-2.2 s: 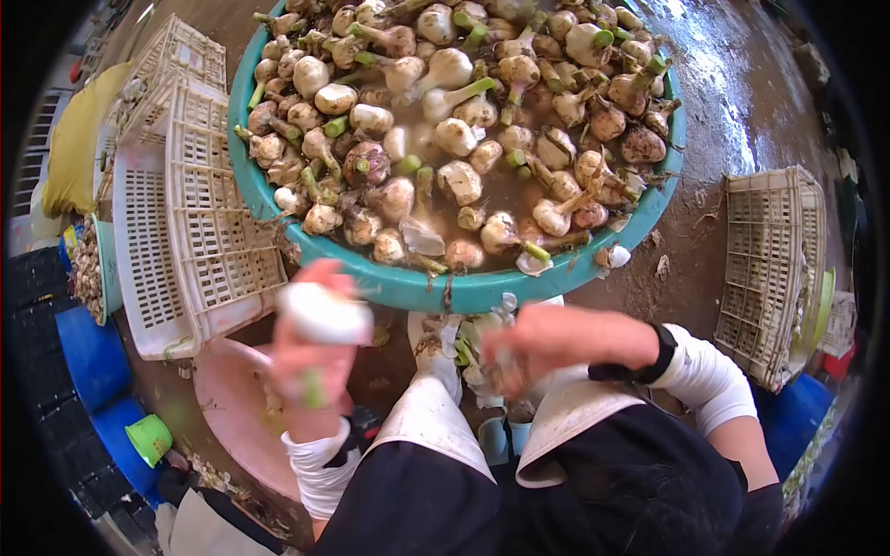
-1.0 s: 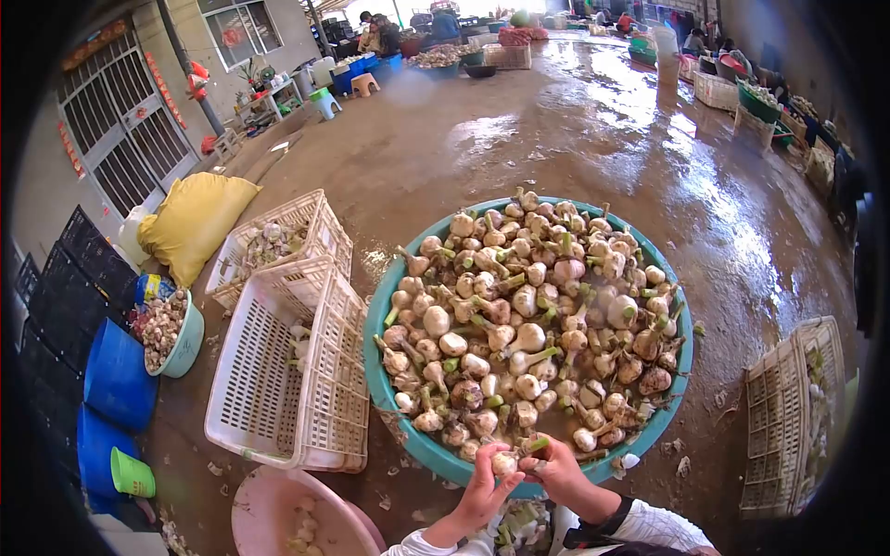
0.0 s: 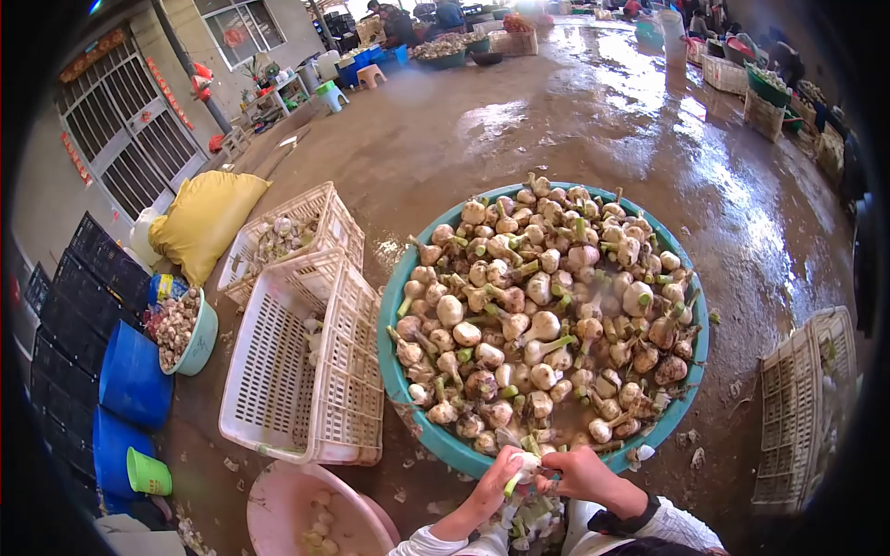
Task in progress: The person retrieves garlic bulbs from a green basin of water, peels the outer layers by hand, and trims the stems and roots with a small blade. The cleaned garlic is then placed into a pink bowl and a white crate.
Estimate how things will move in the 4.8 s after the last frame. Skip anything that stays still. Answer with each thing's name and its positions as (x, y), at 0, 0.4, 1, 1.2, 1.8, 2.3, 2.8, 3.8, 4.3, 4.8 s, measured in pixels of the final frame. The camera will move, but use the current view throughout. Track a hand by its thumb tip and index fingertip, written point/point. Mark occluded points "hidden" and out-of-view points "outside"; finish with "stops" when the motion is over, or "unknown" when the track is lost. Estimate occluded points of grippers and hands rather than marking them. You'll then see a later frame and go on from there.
small garlic bulb: (523, 466) (523, 473) (489, 468) (342, 491) hidden hidden hidden hidden hidden hidden
garlic bulb with thick green stem: hidden hidden hidden hidden (544, 450) (488, 452) (507, 457) (513, 472) (515, 473) (504, 468)
small teal-handled blade: hidden hidden hidden hidden hidden (522, 472) hidden hidden hidden (540, 472)
left hand: (518, 459)/(528, 460) (531, 479)/(531, 467) (496, 482)/(501, 453) (342, 491)/(368, 474) (523, 455)/(523, 435) (501, 453)/(485, 437) (493, 449)/(506, 444) (519, 471)/(522, 465) (511, 468)/(516, 455) (503, 474)/(516, 448)
right hand: (534, 484)/(546, 472) (549, 457)/(559, 457) (545, 468)/(565, 460) (534, 457)/(547, 438) (541, 435)/(550, 429) (539, 486)/(541, 489) (532, 469)/(534, 457) (544, 501)/(548, 474) (535, 483)/(547, 474) (522, 482)/(534, 467)

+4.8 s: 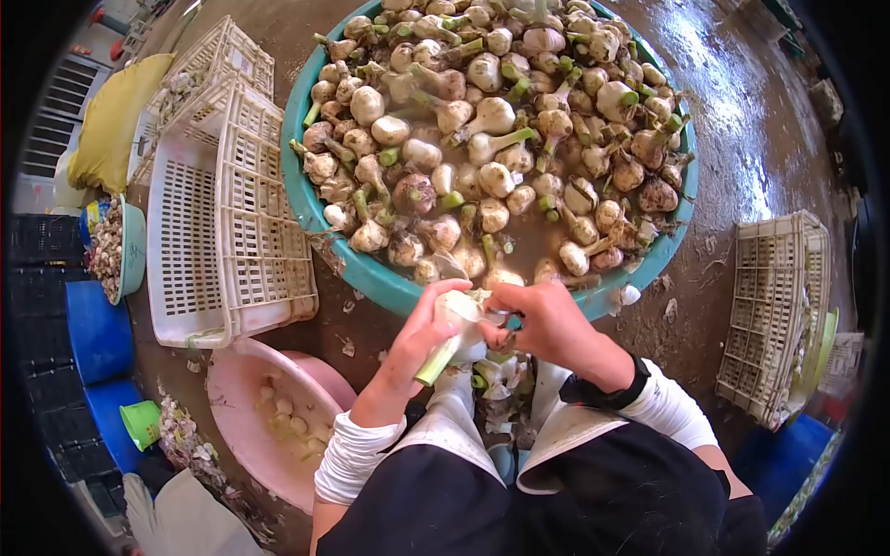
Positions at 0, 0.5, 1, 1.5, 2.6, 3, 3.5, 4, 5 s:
garlic bulb with thick green stem: (455, 316) (462, 324) (209, 302) hidden hidden hidden hidden hidden hidden
garlic bulb with pale stem: (502, 278) (502, 278) (502, 278) (456, 315) (454, 318) (456, 303) (462, 318) (460, 320) (455, 341)
small teal-handled blade: (506, 321) (502, 309) (498, 297) (493, 284) (501, 310) (503, 319) (506, 324) (508, 330) (473, 349)
left hand: (454, 327)/(469, 283) (467, 358)/(448, 269) (232, 313)/(254, 255) (467, 322)/(465, 295) (464, 336)/(463, 299) (453, 319)/(462, 293) (480, 333)/(466, 301) (465, 328)/(461, 296) (466, 353)/(447, 273)
right hand: (482, 337)/(496, 313) (495, 332)/(495, 294) (511, 315)/(508, 291) (492, 315)/(503, 304) (515, 291)/(517, 279) (495, 335)/(505, 305) (506, 332)/(511, 321) (486, 344)/(496, 317) (481, 356)/(490, 334)

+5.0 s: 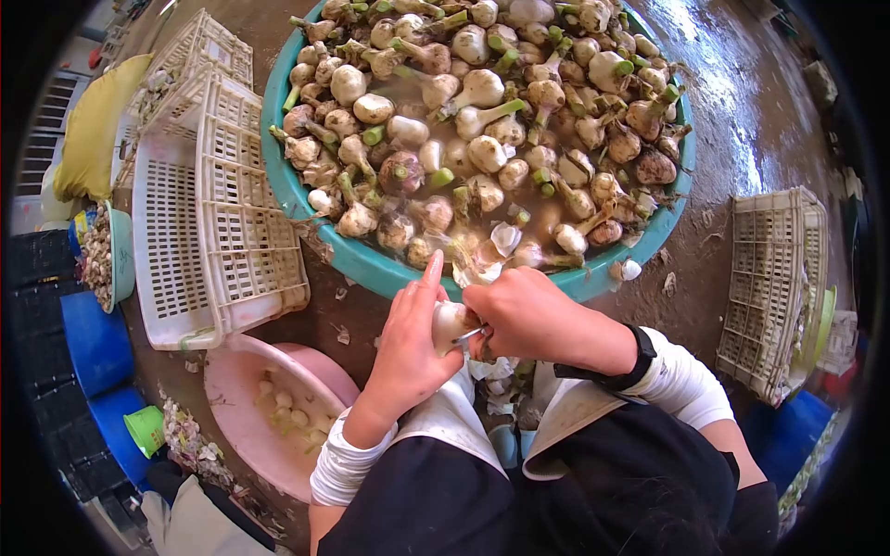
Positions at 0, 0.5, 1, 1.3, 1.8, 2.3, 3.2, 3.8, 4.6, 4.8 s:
garlic bulb with pale stem: (452, 325) (316, 319) hidden hidden hidden hidden hidden hidden hidden hidden
garlic bulb with green stem: hidden hidden (447, 263) (442, 287) (432, 307) (435, 300) (480, 330) (478, 338) (475, 362) (277, 329)
small teal-handled blade: (471, 334) hidden hidden hidden (489, 270) hidden hidden hidden (514, 290) hidden
left hand: (464, 338)/(440, 254) (296, 327)/(311, 241) (439, 265)/(429, 224) (460, 304)/(441, 257) (459, 325)/(422, 275) (443, 298)/(442, 272) (484, 348)/(477, 301) (476, 369)/(467, 316) (475, 398)/(485, 341) (255, 340)/(300, 335)
right hand: (480, 340)/(489, 317) (512, 326)/(523, 318) (468, 234)/(480, 250) (490, 352)/(494, 337) (476, 295)/(486, 302) (473, 340)/(468, 316) (537, 250)/(544, 229) (477, 335)/(475, 282) (499, 313)/(517, 305) (533, 331)/(536, 308)

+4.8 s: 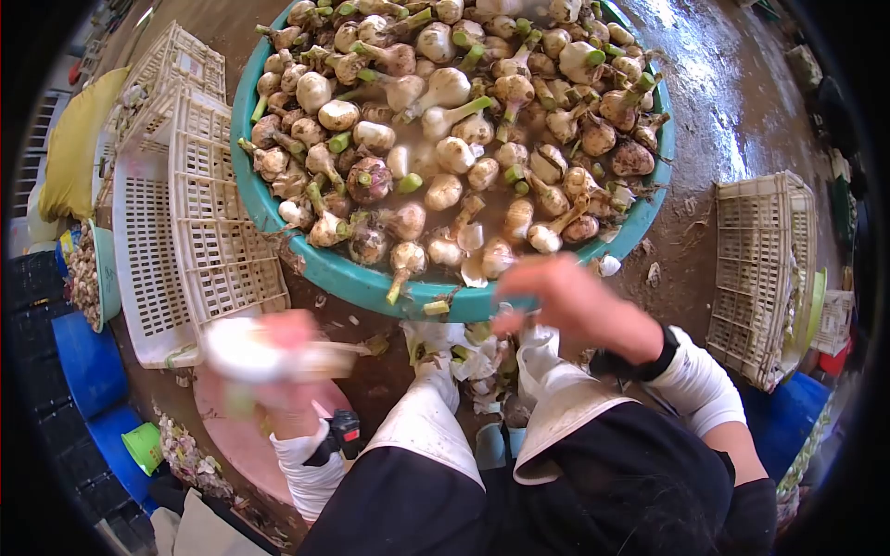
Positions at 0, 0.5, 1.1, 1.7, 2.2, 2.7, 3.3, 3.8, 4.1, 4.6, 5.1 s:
garlic bulb with long green stem: (498, 259) (445, 283) (442, 319) (425, 302) (430, 312) (406, 330) hidden hidden hidden hidden hidden
garlic bulb with slender stem: hidden hidden hidden hidden hidden hidden (426, 293) (425, 293) (423, 302) (421, 310) (454, 342)
left hand: (228, 361)/(269, 354) (454, 287)/(456, 259) (463, 347)/(445, 284) (444, 322)/(431, 273) (448, 319)/(439, 287) (424, 364)/(404, 266) (463, 314)/(444, 266) (444, 306)/(414, 263) (401, 275)/(437, 282) (431, 304)/(439, 300) (462, 353)/(455, 323)
right hand: (506, 335)/(509, 312) (461, 298)/(469, 274) (462, 281)/(467, 289) (494, 277)/(492, 267) (471, 326)/(485, 316) (515, 342)/(530, 328) (488, 273)/(507, 246) (460, 282)/(461, 294) (453, 310)/(453, 274) (453, 333)/(470, 304) (483, 296)/(490, 287)

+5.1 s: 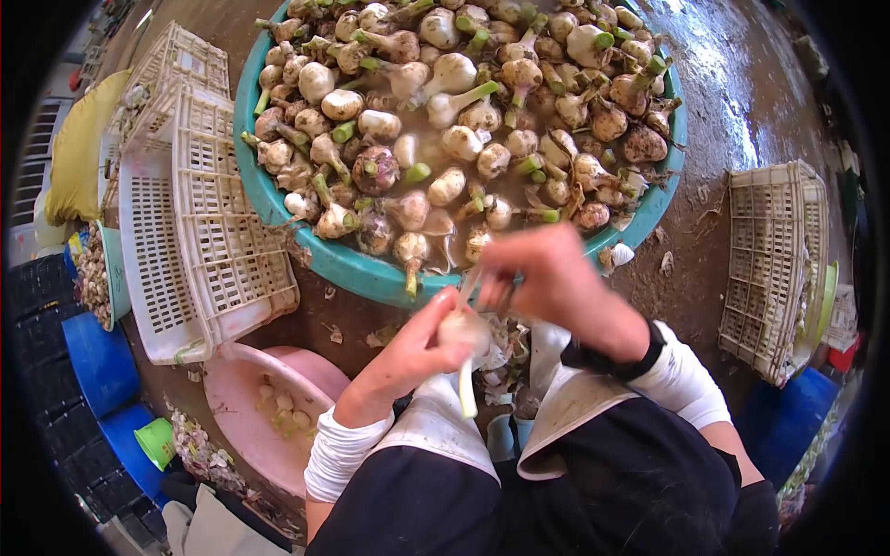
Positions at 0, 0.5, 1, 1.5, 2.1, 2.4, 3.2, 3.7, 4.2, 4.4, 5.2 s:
garlic bulb with slender stem: (463, 335) (448, 307) (451, 309) (294, 446) hidden hidden hidden hidden hidden hidden hidden
rough garlic bulb with thick stem: (480, 246) (480, 246) (480, 246) (480, 246) (437, 293) (396, 276) (450, 299) (444, 294) (437, 267) (440, 267) (444, 298)
small teal-handled blade: (480, 308) (480, 311) (476, 323) hidden hidden hidden hidden (517, 260) (519, 258) (521, 256) (530, 244)
left hand: (471, 347)/(464, 315) (447, 314)/(448, 296) (458, 330)/(446, 300) (278, 385)/(316, 401) (462, 301)/(434, 255) (422, 286)/(395, 251) (464, 319)/(451, 272) (440, 297)/(459, 257) (441, 286)/(435, 230) (470, 315)/(439, 227) (438, 323)/(447, 275)
right hand: (492, 287)/(499, 278) (467, 339)/(486, 304) (478, 326)/(493, 305) (496, 282)/(504, 254) (477, 280)/(479, 278) (476, 275)/(471, 289) (481, 309)/(477, 299) (508, 313)/(480, 268) (487, 294)/(487, 259) (470, 287)/(483, 258) (502, 282)/(501, 264)

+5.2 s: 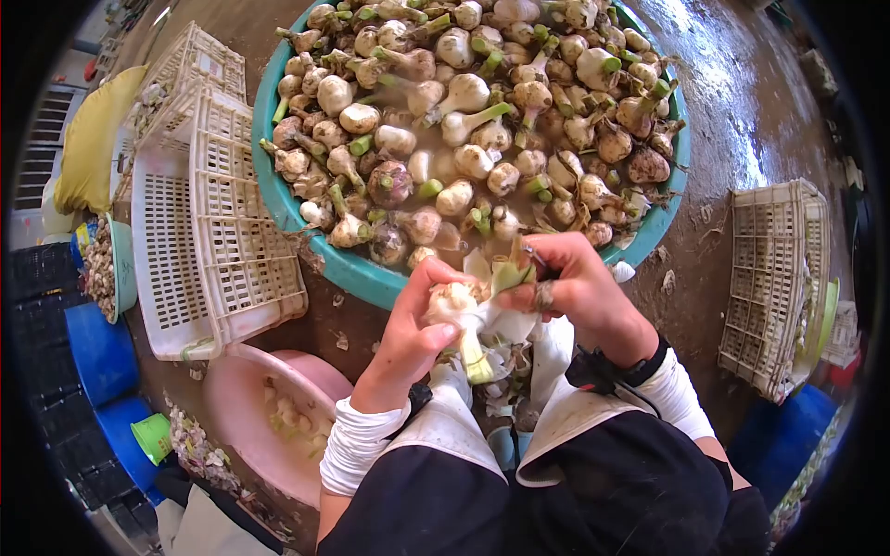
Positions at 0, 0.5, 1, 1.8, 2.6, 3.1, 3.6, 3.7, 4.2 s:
rough garlic bulb with thick stem: (453, 307) (455, 294) (444, 309) (168, 292) hidden hidden hidden hidden hidden
small garlic bulb with bright green stem: hidden hidden hidden hidden (435, 295) (440, 306) (451, 307) (457, 309) (450, 318)
small teal-handled blade: (535, 260) (505, 296) hidden hidden hidden hidden (493, 303) stops
left hand: (446, 330)/(457, 286) (453, 300)/(454, 271) (459, 343)/(453, 293) (231, 358)/(265, 256) (451, 308)/(426, 264) (456, 297)/(452, 289) (448, 296)/(459, 287) (455, 306)/(460, 287) (465, 340)/(463, 307)
right hand: (508, 294)/(507, 277) (484, 327)/(511, 295) (530, 302)/(539, 292) (533, 240)/(536, 224) (468, 274)/(466, 292) (483, 303)/(486, 288) (477, 326)/(496, 310) (484, 331)/(497, 321) (481, 335)/(480, 304)

